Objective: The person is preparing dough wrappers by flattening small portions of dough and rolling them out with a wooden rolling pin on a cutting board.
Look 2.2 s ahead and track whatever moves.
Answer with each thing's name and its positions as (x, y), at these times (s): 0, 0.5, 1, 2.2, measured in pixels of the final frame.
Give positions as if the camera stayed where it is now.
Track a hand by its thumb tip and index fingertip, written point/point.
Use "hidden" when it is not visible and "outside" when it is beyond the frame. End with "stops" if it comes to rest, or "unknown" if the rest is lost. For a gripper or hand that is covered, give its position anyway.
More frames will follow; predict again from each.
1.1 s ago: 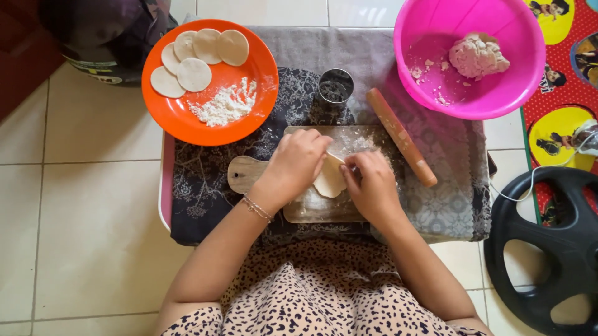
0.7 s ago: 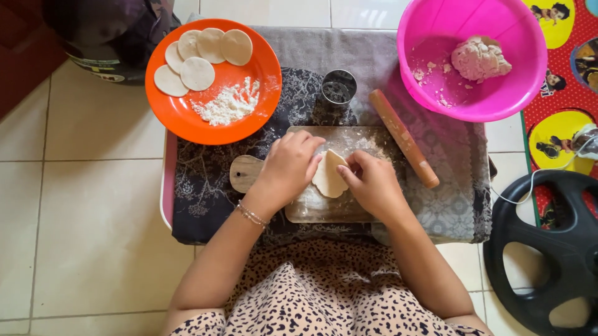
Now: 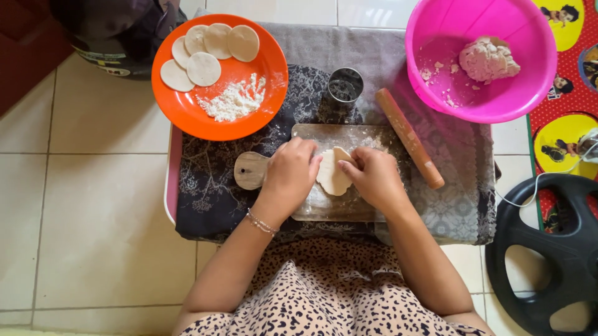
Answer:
left hand: (320, 161)/(315, 151) (326, 164)/(321, 153) (327, 163)/(318, 163) (325, 164)/(316, 167)
right hand: (343, 169)/(350, 166) (344, 168)/(347, 161) (342, 166)/(340, 153) (345, 169)/(347, 162)

